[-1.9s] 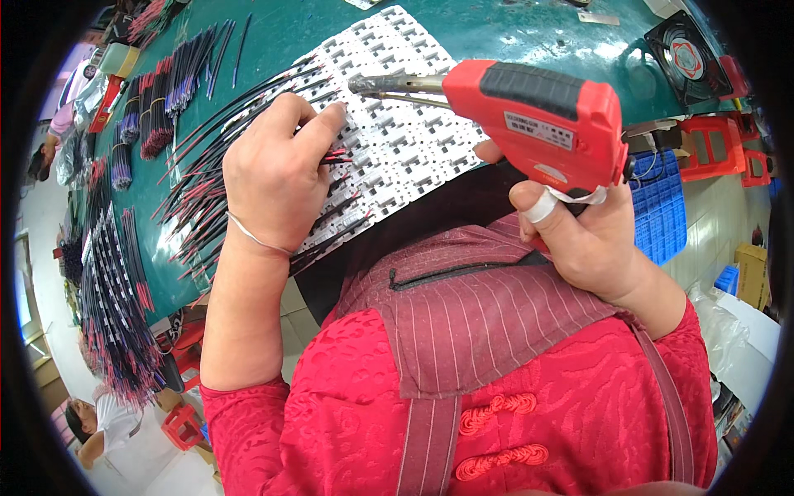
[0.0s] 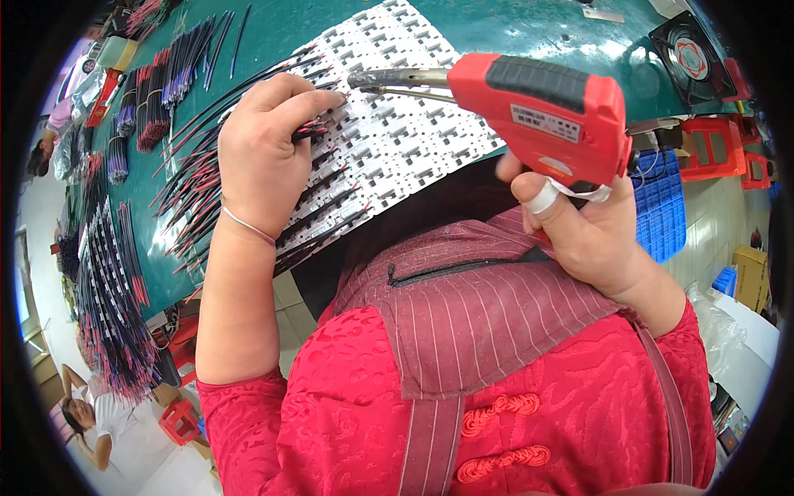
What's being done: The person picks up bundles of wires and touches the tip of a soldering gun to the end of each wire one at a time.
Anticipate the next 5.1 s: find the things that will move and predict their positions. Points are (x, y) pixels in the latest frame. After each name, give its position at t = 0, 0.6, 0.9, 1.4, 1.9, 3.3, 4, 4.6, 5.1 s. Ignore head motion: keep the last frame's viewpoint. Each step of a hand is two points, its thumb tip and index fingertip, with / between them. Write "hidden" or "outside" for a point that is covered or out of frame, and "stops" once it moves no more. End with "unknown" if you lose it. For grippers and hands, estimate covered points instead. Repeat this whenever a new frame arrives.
red soldering gun: (537, 115) (545, 111) (551, 113) (564, 122) (569, 137) (540, 135) (551, 137) (543, 140) (559, 139)
bundle of black and red wires: (306, 130) (308, 130) (305, 137) (300, 159) (325, 155) hidden (323, 146) (327, 150) (330, 151)
left hand: (299, 132)/(334, 100) (300, 131)/(335, 100) (298, 137)/(335, 98) (283, 142)/(330, 85) (307, 148)/(336, 115) unknown
right hand: (513, 193)/(511, 154) (518, 185)/(517, 145) (524, 185)/(521, 137) (537, 191)/(532, 147) (541, 207)/(536, 158) (522, 209)/(518, 170) (529, 212)/(526, 173) (523, 217)/(521, 178) (533, 212)/(532, 163)

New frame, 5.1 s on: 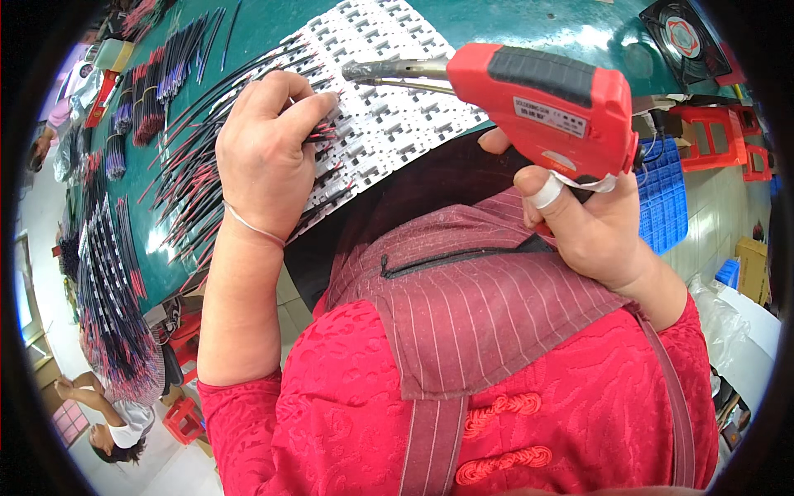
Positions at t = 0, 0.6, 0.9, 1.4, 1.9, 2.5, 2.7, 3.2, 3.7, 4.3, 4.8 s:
red soldering gun: (541, 105) (558, 83) (570, 83) (584, 90) (578, 92) (561, 118) (562, 121) (549, 120) (543, 120) (532, 119) (550, 115)
bundle of black and red wires: (315, 133) (310, 117) (295, 138) (325, 166) (309, 155) (327, 148) (321, 146) (332, 137) (337, 139) stops
left hand: (302, 127)/(328, 103) (289, 122)/(324, 84) (283, 122)/(302, 89) (295, 135)/(326, 50) (288, 149)/(313, 102) (296, 148)/(327, 104) (292, 148)/(322, 98) (309, 139)/(330, 103) (320, 133)/(337, 109) (321, 133)/(336, 107) (316, 139)/(336, 108)
right hand: (519, 181)/(514, 130) (535, 151)/(519, 112) (544, 146)/(529, 109) (556, 154)/(541, 111) (551, 164)/(539, 112) (535, 194)/(528, 127) (536, 199)/(529, 130) (529, 202)/(520, 136) (521, 197)/(515, 158) (516, 192)/(507, 154) (524, 189)/(521, 127)

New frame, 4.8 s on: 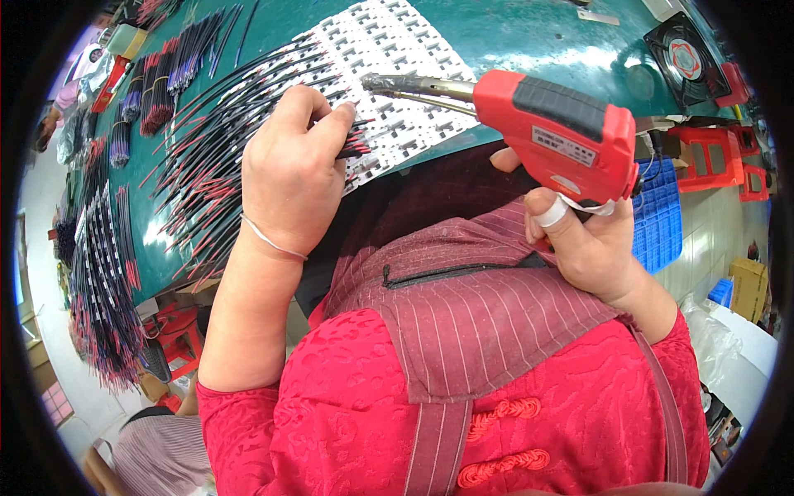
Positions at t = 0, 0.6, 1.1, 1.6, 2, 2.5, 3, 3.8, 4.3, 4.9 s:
red soldering gun: (555, 131) (553, 133) (545, 135) (559, 136) (565, 140) (576, 149) (564, 159) (546, 157) (564, 155) (563, 157)
bundle of black and red wires: (349, 145) (329, 139) (329, 139) (329, 143) (334, 168) (336, 179) (345, 175) (346, 172) (344, 171) (322, 153)
left hand: (327, 141)/(349, 112) (316, 139)/(343, 112) (316, 135)/(345, 113) (315, 138)/(345, 111) (314, 155)/(352, 101) (317, 158)/(356, 107) (329, 159)/(356, 129) (330, 154)/(359, 129) (327, 157)/(357, 129) (310, 147)/(350, 124)
right hand: (527, 201)/(527, 141) (526, 198)/(522, 158) (525, 202)/(519, 169) (530, 206)/(528, 150) (537, 207)/(532, 155) (548, 216)/(546, 159) (536, 229)/(535, 182) (524, 226)/(524, 184) (534, 225)/(535, 173) (534, 226)/(534, 182)

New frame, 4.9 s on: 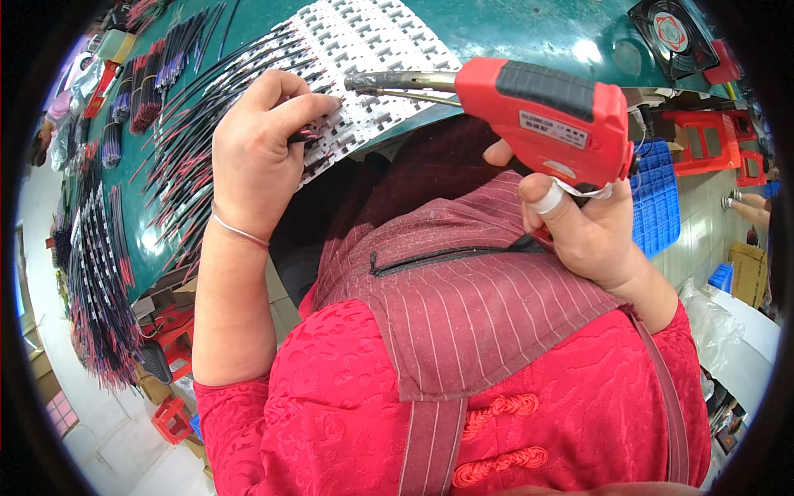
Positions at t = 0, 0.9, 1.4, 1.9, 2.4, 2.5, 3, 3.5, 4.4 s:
red soldering gun: (542, 118) (552, 117) (555, 120) (567, 133) (565, 145) (564, 145) (569, 145) (561, 145) (542, 141)
bundle of black and red wires: (301, 134) (296, 146) (291, 180) (324, 172) (333, 173) (334, 173) (330, 170) (343, 170) (340, 169)
left hand: (290, 129)/(327, 103) (289, 136)/(327, 103) (280, 143)/(315, 97) (300, 156)/(326, 119) (303, 158)/(335, 123) (308, 156)/(335, 124) (300, 156)/(330, 116) (311, 154)/(346, 118) (318, 152)/(343, 122)
right hand: (518, 191)/(515, 145) (524, 192)/(521, 137) (530, 187)/(522, 139) (547, 195)/(532, 167) (536, 216)/(533, 166) (535, 218)/(533, 171) (540, 217)/(538, 163) (534, 220)/(533, 170) (521, 212)/(517, 172)

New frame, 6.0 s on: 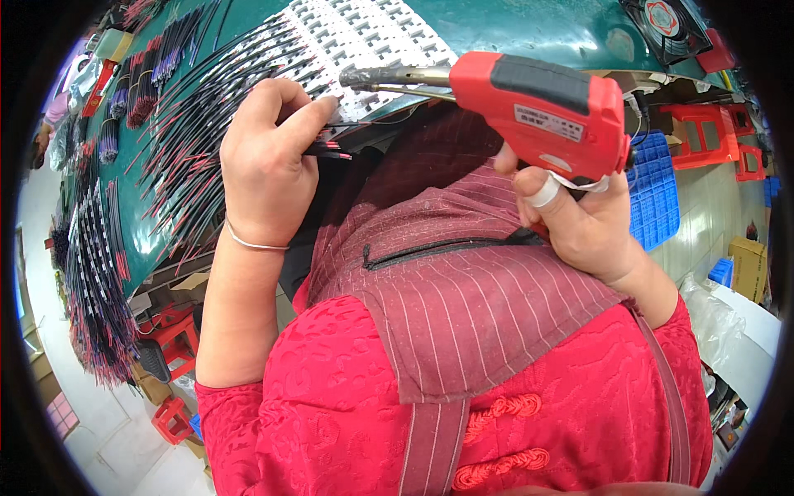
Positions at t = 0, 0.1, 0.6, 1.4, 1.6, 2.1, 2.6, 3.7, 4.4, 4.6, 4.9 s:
red soldering gun: (537, 113) (542, 112) (536, 112) (553, 112) (549, 114) (541, 116) (552, 115) (538, 102) (528, 99) (527, 99) (516, 103)
bundle of black and red wires: (318, 149) (318, 150) (323, 151) (326, 153) (320, 150) (317, 146) (321, 150) (304, 137) (307, 138) (309, 140) (316, 141)
left hand: (298, 132)/(332, 100) (300, 133)/(332, 100) (297, 132)/(332, 98) (298, 135)/(331, 98) (297, 133)/(328, 99) (302, 127)/(331, 100) (304, 127)/(333, 103) (268, 120)/(316, 79) (297, 113)/(321, 89) stops
right hand: (516, 187)/(512, 150) (518, 184)/(513, 140) (518, 184)/(512, 134) (527, 181)/(520, 137) (526, 182)/(520, 142) (524, 181)/(517, 140) (524, 187)/(520, 142) (518, 170)/(510, 122) (508, 170)/(502, 117) (505, 170)/(499, 116) (499, 174)/(494, 131)

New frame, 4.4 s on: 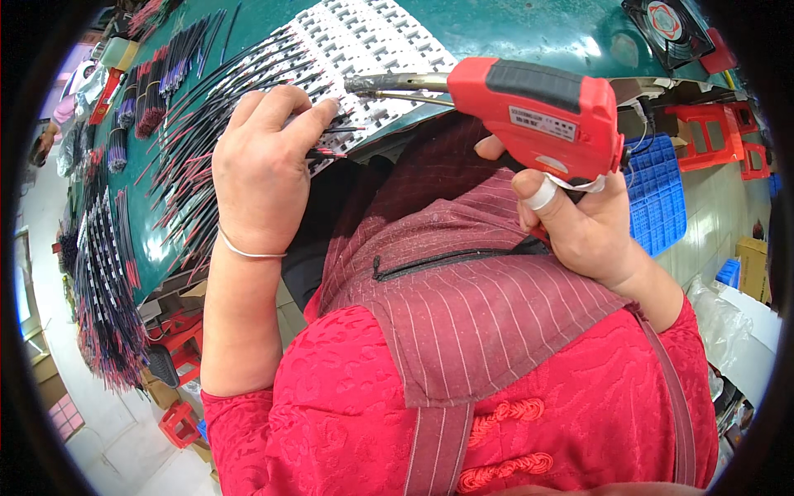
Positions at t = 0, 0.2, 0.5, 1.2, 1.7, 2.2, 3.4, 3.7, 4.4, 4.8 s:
red soldering gun: (533, 115) (533, 115) (522, 119) (538, 116) (542, 119) (545, 123) (553, 137) (547, 139) (553, 134) (576, 145)
bundle of black and red wires: (316, 154) (319, 155) (325, 156) (328, 156) (320, 156) (317, 158) (123, 225) (125, 216) (128, 192) (291, 171)
left hand: (306, 129)/(330, 105) (307, 130)/(330, 107) (310, 130)/(331, 105) (312, 132)/(332, 106) (301, 136)/(321, 106) (298, 136)/(318, 112) (89, 193)/(84, 170) (73, 208)/(72, 187) (118, 146)/(108, 120) (267, 164)/(305, 106)
right hand: (515, 186)/(509, 134) (512, 186)/(506, 133) (506, 190)/(500, 147) (516, 190)/(511, 145) (517, 194)/(512, 148) (519, 196)/(514, 148) (519, 208)/(515, 156) (514, 207)/(511, 154) (523, 204)/(517, 152) (543, 210)/(538, 159)

